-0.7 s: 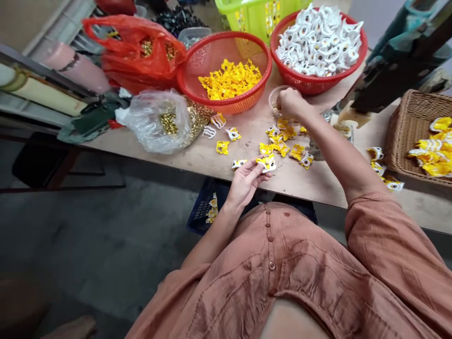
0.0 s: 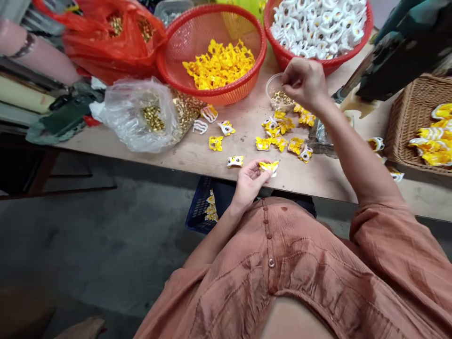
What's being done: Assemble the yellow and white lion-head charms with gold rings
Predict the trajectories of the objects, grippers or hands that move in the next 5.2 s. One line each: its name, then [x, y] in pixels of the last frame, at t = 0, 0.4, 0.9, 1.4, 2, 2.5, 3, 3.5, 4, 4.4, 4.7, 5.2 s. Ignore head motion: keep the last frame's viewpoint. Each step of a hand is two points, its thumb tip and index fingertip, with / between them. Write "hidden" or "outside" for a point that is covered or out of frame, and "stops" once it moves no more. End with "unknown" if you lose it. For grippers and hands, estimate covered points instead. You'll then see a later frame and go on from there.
yellow and white lion-head charm: [268, 168] [329, 171] [348, 166] [344, 167] stops
yellow and white lion-head charm: [306, 153] [306, 153] [306, 153] [307, 158] [293, 169] [288, 167] [292, 175] [294, 180] [296, 181] [295, 182] [294, 182] [292, 185]
small gold ring: hidden [399, 154] [384, 180] [346, 179] [326, 176] [316, 173] [303, 176] hidden hidden hidden hidden hidden
left hand: [276, 172]/[273, 165] [335, 176]/[333, 167] [344, 169]/[345, 155] [306, 162]/[308, 154] [295, 175]/[294, 165] [297, 172]/[290, 160] [298, 181]/[294, 168] [299, 185]/[296, 170] [303, 187]/[300, 173] [302, 188]/[299, 173] [301, 188]/[299, 174] [300, 190]/[298, 177]
right hand: [286, 88]/[282, 88] [406, 156]/[403, 150] [402, 184]/[406, 181] [347, 182]/[349, 178] [326, 178]/[326, 173] [317, 177]/[317, 170] [307, 179]/[305, 174] [304, 183]/[302, 178] [306, 185]/[300, 184] [304, 184]/[301, 182] [302, 189]/[295, 187] [301, 187]/[296, 184]

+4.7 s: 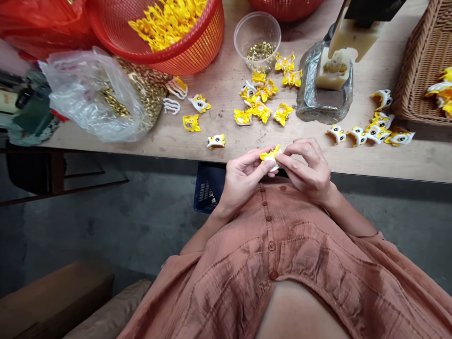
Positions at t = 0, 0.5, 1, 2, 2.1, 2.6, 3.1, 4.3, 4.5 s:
yellow and white lion-head charm: [272, 157] [271, 161] [271, 161] [264, 166] [262, 166] [263, 171] [265, 174] [266, 179] [265, 179]
left hand: [278, 163]/[277, 148] [278, 165]/[276, 151] [277, 170]/[276, 152] [271, 172]/[269, 158] [269, 171]/[268, 158] [269, 184]/[269, 163] [270, 187]/[271, 167] [275, 187]/[275, 167] [276, 189]/[275, 169]
right hand: [282, 164]/[271, 162] [280, 162]/[274, 159] [275, 169]/[271, 154] [268, 173]/[267, 162] [265, 174]/[266, 162] [265, 177]/[266, 165] [266, 181]/[267, 166] [279, 183]/[269, 182] [279, 182]/[270, 184]

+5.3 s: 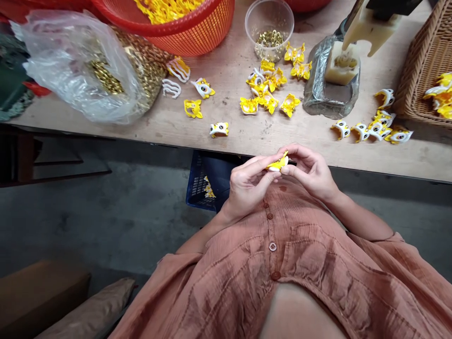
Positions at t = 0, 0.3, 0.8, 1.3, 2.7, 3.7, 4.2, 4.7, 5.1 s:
right hand: [279, 171]/[280, 158] [278, 171]/[280, 156] [280, 173]/[282, 158] [281, 166]/[286, 157] [291, 171]/[285, 169] [290, 174]/[284, 172] [291, 175]/[285, 173] [285, 167]/[293, 154] [282, 160]/[284, 150]

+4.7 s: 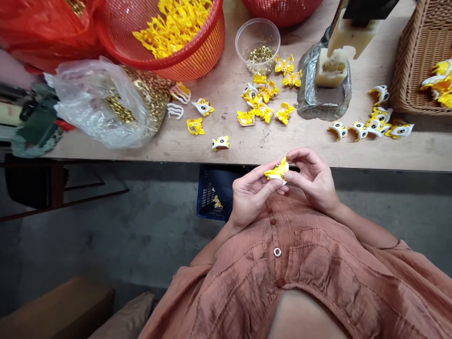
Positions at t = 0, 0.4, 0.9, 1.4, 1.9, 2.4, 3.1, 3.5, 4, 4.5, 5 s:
left hand: [283, 183]/[279, 162] [281, 176]/[278, 160] [277, 175]/[274, 159] [278, 180]/[272, 159] [279, 184]/[274, 164] [282, 187]/[278, 166] [283, 181]/[278, 160] [284, 178]/[280, 156] [282, 180]/[278, 158] [282, 178]/[277, 157] [282, 183]/[277, 160]
right hand: [283, 175]/[290, 161] [279, 169]/[281, 157] [274, 169]/[277, 158] [274, 170]/[274, 161] [275, 176]/[273, 168] [276, 180]/[280, 170] [276, 170]/[279, 163] [283, 174]/[281, 169] stops

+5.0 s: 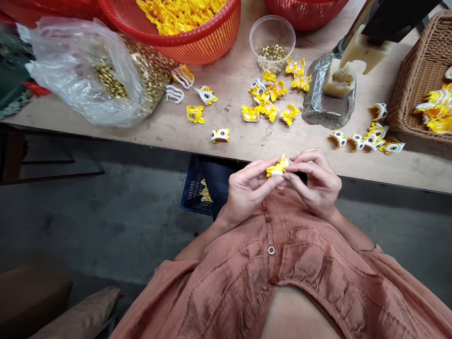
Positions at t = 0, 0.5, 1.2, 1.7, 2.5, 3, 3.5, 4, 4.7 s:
yellow and white lion-head charm: [278, 168] [279, 169] [280, 173] [281, 171] [280, 172] [278, 171] [279, 170] [280, 177] [274, 166]
left hand: [283, 183]/[282, 160] [286, 186]/[284, 161] [286, 187]/[286, 164] [286, 185]/[285, 163] [282, 186]/[283, 164] [278, 187]/[281, 162] [279, 185]/[276, 170] [280, 189]/[279, 185] [282, 179]/[275, 173]
right hand: [286, 175]/[285, 171] [288, 176]/[286, 175] [291, 174]/[285, 175] [290, 179]/[282, 176] [282, 177]/[281, 166] [278, 180]/[279, 172] [280, 181]/[283, 172] [282, 184]/[281, 176] [280, 173]/[280, 162]

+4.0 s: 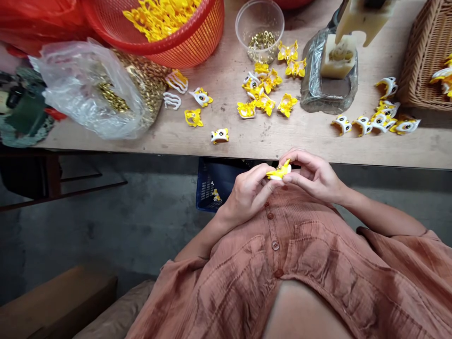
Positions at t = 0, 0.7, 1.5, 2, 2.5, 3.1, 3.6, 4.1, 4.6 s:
yellow and white lion-head charm: [280, 171] [272, 161] [267, 164] [270, 164] [271, 163] stops
left hand: [281, 184]/[280, 180] [282, 174]/[275, 168] [274, 176]/[270, 158] [277, 173]/[272, 156] [278, 173]/[272, 156] [278, 175]/[273, 158] [279, 177]/[275, 158] stops
right hand: [282, 179]/[281, 171] [279, 167]/[278, 157] [276, 173]/[269, 170] [277, 176]/[275, 170] [278, 175]/[275, 173] [282, 170]/[277, 168] stops

